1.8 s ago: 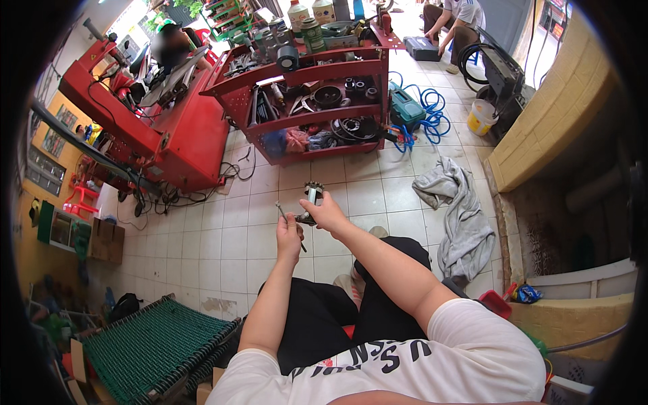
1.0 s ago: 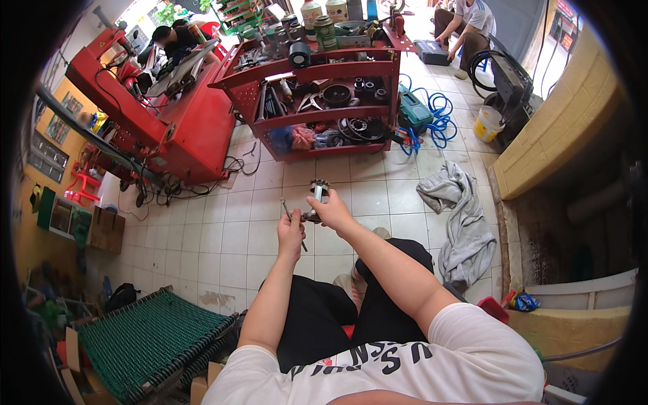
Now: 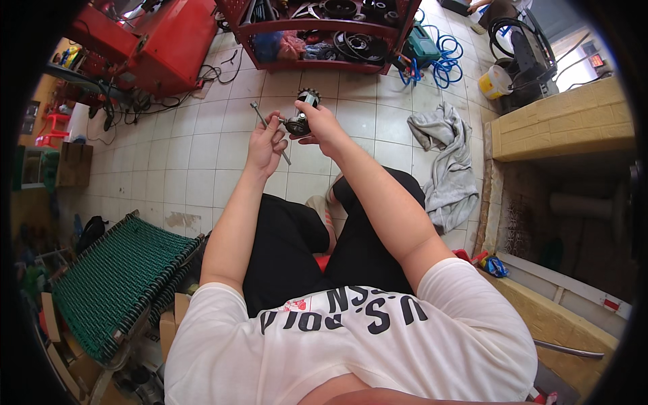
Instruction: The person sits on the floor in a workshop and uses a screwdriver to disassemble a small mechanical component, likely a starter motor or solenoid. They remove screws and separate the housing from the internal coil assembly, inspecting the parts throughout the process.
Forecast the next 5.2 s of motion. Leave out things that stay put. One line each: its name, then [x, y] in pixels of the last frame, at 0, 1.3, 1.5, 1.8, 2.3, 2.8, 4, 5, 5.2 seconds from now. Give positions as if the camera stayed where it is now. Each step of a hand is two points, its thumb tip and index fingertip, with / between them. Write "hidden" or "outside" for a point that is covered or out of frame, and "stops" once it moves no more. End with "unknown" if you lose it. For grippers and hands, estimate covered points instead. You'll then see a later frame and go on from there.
left hand: [272, 118]/[277, 113] [273, 117]/[273, 114] [272, 117]/[273, 114] [275, 121]/[277, 115] [286, 125]/[283, 120] stops
right hand: [298, 102]/[300, 111] [299, 104]/[293, 119] [299, 105]/[294, 120] [304, 101]/[294, 115] [308, 98]/[297, 108] [310, 98]/[296, 112] [307, 105]/[300, 112] stops

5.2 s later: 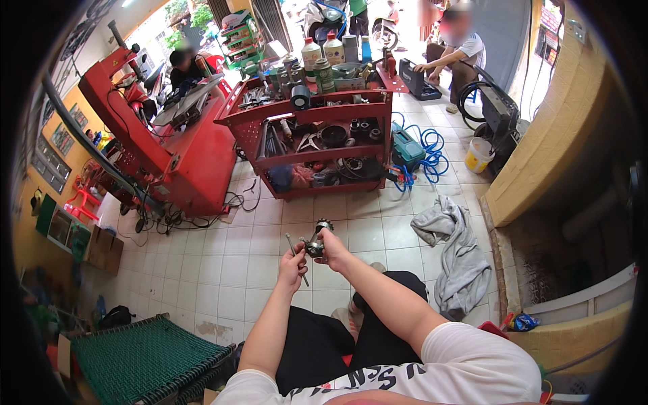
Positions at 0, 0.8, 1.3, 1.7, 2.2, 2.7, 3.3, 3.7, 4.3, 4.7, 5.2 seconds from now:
metal mechanical component with toothed gear: [318, 240] [318, 240] [313, 241] [317, 240] [316, 241] [315, 241] [298, 237] [309, 232] [308, 236] stops
left hand: [304, 251]/[304, 245] [298, 247]/[302, 244] [295, 248]/[296, 245] [298, 247]/[295, 241] [299, 249]/[299, 241] [297, 247]/[293, 243] [282, 243]/[288, 244] [287, 244]/[287, 238] [284, 243]/[286, 236] stops
right hand: [319, 233]/[316, 238] [318, 233]/[315, 239] [310, 237]/[311, 242] [313, 235]/[313, 241] [313, 235]/[312, 242] [311, 236]/[313, 243] [295, 253]/[304, 229] [298, 239]/[313, 222] [298, 241]/[310, 227] [299, 238]/[311, 230] [299, 240]/[311, 235]

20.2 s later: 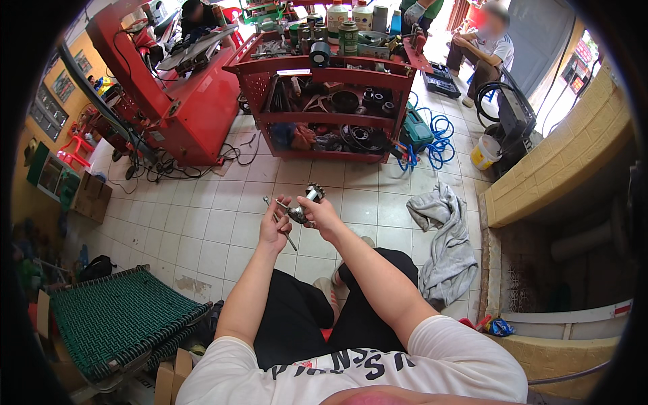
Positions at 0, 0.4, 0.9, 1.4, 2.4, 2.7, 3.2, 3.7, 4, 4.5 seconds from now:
thin metal rod tool: [280, 224] [279, 223] [281, 223] [282, 222] [281, 222] [286, 227] [293, 236] [294, 230] [288, 229] [290, 226]
left hand: [272, 199]/[282, 199] [276, 202]/[278, 199] [278, 202]/[283, 200] [277, 200]/[284, 199] [276, 203]/[281, 199] [279, 205]/[281, 209] [293, 208]/[294, 220] [295, 209]/[296, 218] [285, 206]/[286, 219] [294, 208]/[301, 210]
right hand: [299, 198]/[304, 204] [298, 199]/[304, 205] [301, 196]/[305, 203] [300, 197]/[304, 204] [299, 198]/[305, 203] [304, 192]/[307, 195] [310, 185]/[308, 189] [310, 187]/[308, 189] [305, 191]/[307, 193] [314, 189]/[315, 192]

